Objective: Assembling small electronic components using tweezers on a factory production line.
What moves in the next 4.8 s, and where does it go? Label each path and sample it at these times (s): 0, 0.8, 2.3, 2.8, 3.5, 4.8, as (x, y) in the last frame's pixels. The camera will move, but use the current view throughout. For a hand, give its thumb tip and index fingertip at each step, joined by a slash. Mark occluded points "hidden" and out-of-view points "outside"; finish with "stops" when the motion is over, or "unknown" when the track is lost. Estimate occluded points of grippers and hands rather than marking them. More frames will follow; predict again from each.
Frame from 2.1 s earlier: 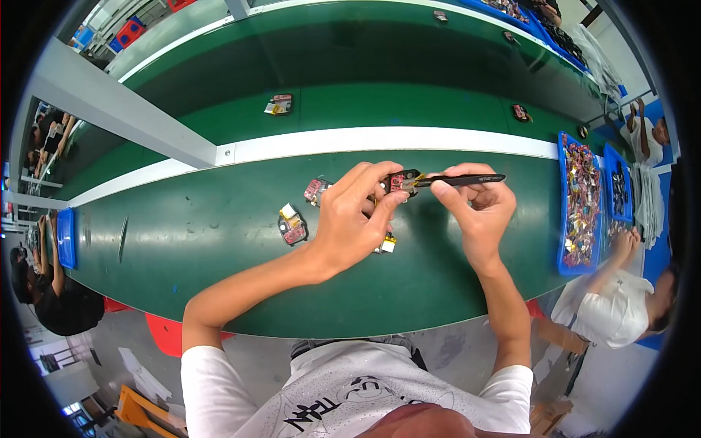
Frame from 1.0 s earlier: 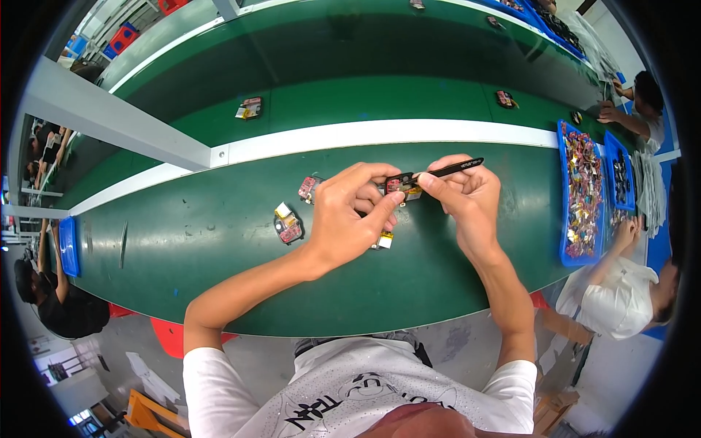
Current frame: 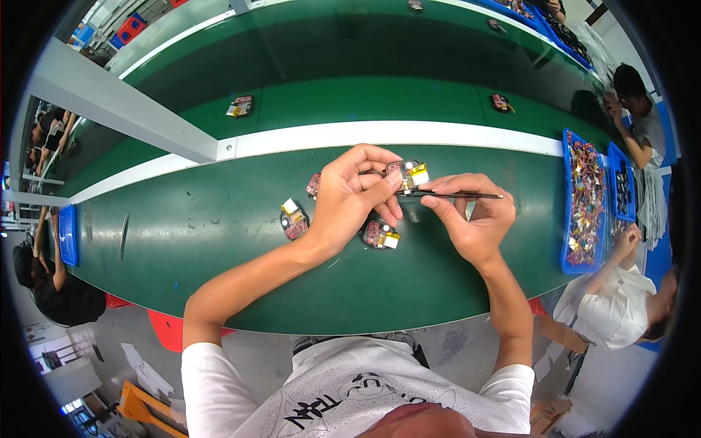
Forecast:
black tweezers: (451, 194) (462, 204) (467, 170) (458, 167) (466, 166) (466, 184)
small black circuit module with battery: (406, 176) (432, 182) (384, 97) stops
small black circuit module with battery: (240, 106) (240, 106) (217, 105) (198, 109) (278, 232) (428, 181)
left hand: (399, 174)/(400, 164) (418, 178)/(416, 168) (223, 100)/(223, 98) (201, 110)/(200, 106) (259, 219)/(260, 210) (413, 182)/(409, 164)
right hand: (426, 196)/(439, 189) (445, 202)/(451, 203) (446, 169)/(454, 163) (440, 172)/(449, 164) (443, 171)/(451, 163) (439, 190)/(448, 182)

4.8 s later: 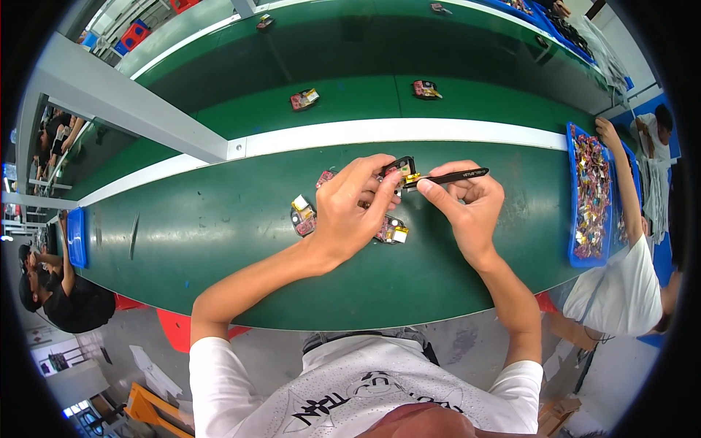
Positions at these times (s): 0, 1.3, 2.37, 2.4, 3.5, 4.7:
black tweezers: (451, 177) (453, 182) (453, 178) (453, 178) (458, 195) (452, 197)
small black circuit module with battery: (401, 174) (398, 168) (402, 171) (403, 172) (409, 196) (406, 177)
left hand: (395, 177)/(391, 159) (390, 171)/(386, 157) (394, 175)/(391, 160) (395, 174)/(392, 160) (403, 179)/(415, 180) (399, 171)/(402, 166)
right hand: (423, 185)/(433, 176) (429, 183)/(439, 177) (429, 184)/(437, 176) (429, 184)/(437, 176) (426, 199)/(436, 195) (426, 197)/(436, 189)

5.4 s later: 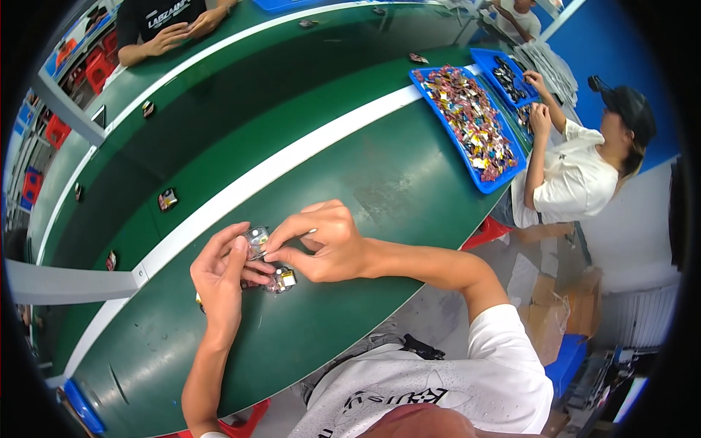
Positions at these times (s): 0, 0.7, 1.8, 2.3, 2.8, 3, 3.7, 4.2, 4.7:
black tweezers: (287, 243) (286, 247) (309, 174) (307, 177) (303, 179) (300, 187) (302, 199) (301, 198) (313, 204)
small black circuit module with battery: (256, 242) (252, 241) (193, 178) (141, 214) stops
small black circuit module with battery: (168, 199) (168, 199) (168, 199) (139, 226) (157, 226) (204, 234) (222, 241) (223, 243) (231, 243)
left hand: (242, 236)/(249, 227) (243, 238)/(245, 227) (225, 139)/(212, 138) (144, 207)/(140, 212) (165, 199)/(165, 203) (224, 207)/(228, 201) (252, 221)/(249, 210) (254, 223)/(252, 211) (252, 218)/(262, 211)
right hand: (276, 252)/(274, 246) (275, 253)/(276, 250) (292, 183)/(296, 171) (290, 188)/(294, 178) (291, 192)/(295, 178) (290, 200)/(292, 184) (284, 217)/(288, 204) (286, 216)/(288, 204) (289, 220)/(293, 210)

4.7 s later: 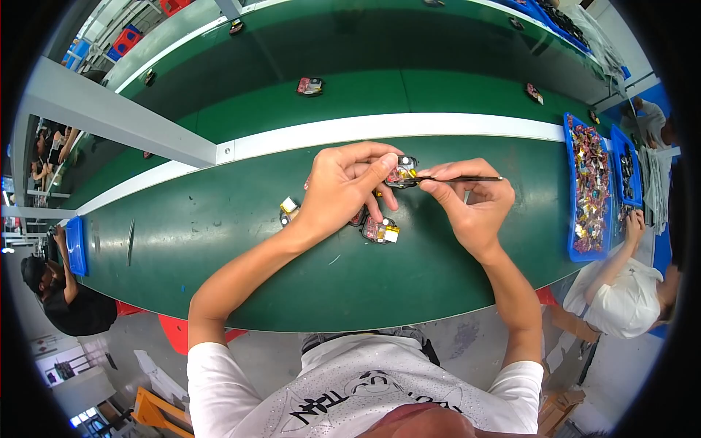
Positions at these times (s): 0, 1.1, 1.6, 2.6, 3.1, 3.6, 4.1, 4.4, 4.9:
black tweezers: (457, 180) (448, 187) (438, 206) (427, 184) (420, 179) (418, 179) (419, 179) (441, 169) (435, 180)
small black circuit module with battery: (402, 172) (401, 170) (397, 171) (284, 91) stops
small black circuit module with battery: (533, 93) (533, 93) (533, 93) (533, 93) (520, 89) (517, 89) (483, 108) (400, 165) (375, 185)
left hand: (393, 159)/(400, 158) (390, 160)/(397, 154) (394, 171)/(396, 158) (471, 63)/(462, 64) (482, 76)/(467, 75) (481, 78)/(468, 77) (420, 92)/(416, 93) (372, 143)/(365, 147) (379, 172)/(373, 174)
right hand: (425, 181)/(436, 174) (418, 187)/(431, 181) (419, 196)/(417, 196) (408, 177)/(417, 174) (404, 175)/(414, 170) (404, 178)/(413, 173) (399, 182)/(410, 174) (418, 178)/(427, 167) (411, 189)/(420, 177)

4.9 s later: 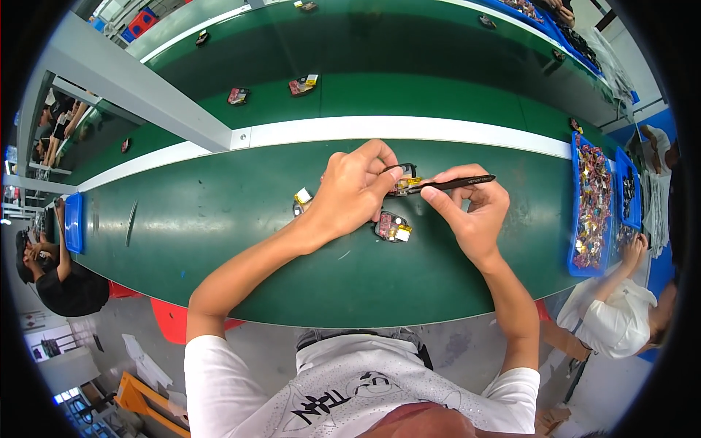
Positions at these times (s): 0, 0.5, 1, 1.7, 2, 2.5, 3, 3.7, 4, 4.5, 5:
black tweezers: (450, 184) (451, 177) (454, 178) (458, 196) (456, 192) (450, 196) (450, 203) (449, 196) (476, 163) (473, 160) (479, 161)
small black circuit module with battery: (404, 180) (405, 177) (407, 176) (410, 184) (411, 183) (410, 179) (415, 178) (420, 170) (342, 70) (310, 71) (310, 71)
left hand: (396, 172)/(389, 173) (400, 173)/(394, 170) (402, 173)/(399, 167) (402, 168)/(414, 174) (403, 169)/(414, 173) (402, 169)/(410, 167) (407, 170)/(416, 168) (411, 167)/(413, 159) (338, 65)/(337, 60) (386, 225)/(387, 210) (396, 237)/(387, 219)
right hand: (427, 191)/(437, 180) (428, 186)/(437, 177) (429, 186)/(438, 177) (427, 195)/(436, 192) (428, 195)/(438, 191) (423, 197)/(435, 188) (428, 197)/(437, 199) (430, 189)/(435, 187) (455, 160)/(465, 154) (454, 158)/(462, 153) (458, 160)/(467, 152)

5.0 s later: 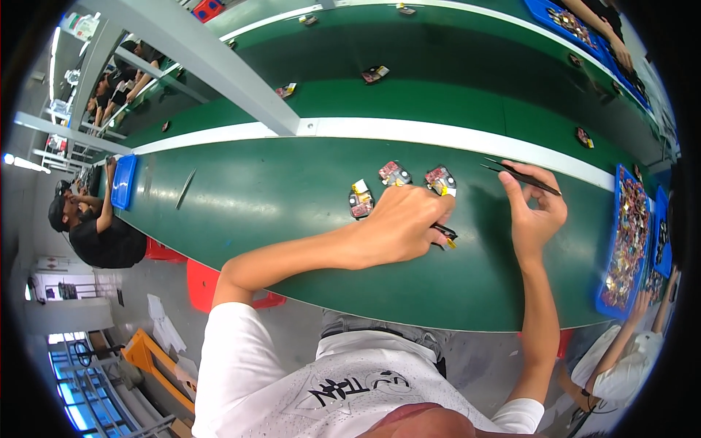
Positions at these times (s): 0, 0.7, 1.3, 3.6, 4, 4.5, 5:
black tweezers: (524, 177) (505, 192) (504, 188) (497, 203) (495, 208) (504, 200) (512, 189)
small black circuit module with battery: (441, 234) (459, 172) (461, 174) (462, 181) (462, 185) (459, 137) (403, 77)
left hand: (439, 240)/(433, 220) (451, 168)/(451, 161) (455, 172)/(456, 163) (453, 167)/(457, 167) (456, 171)/(461, 172) (447, 133)/(446, 122) (430, 130)/(430, 119)
right hand: (505, 174)/(514, 167) (483, 191)/(493, 187) (484, 189)/(494, 183) (475, 200)/(488, 192) (474, 204)/(482, 200) (487, 190)/(493, 191) (494, 180)/(504, 176)

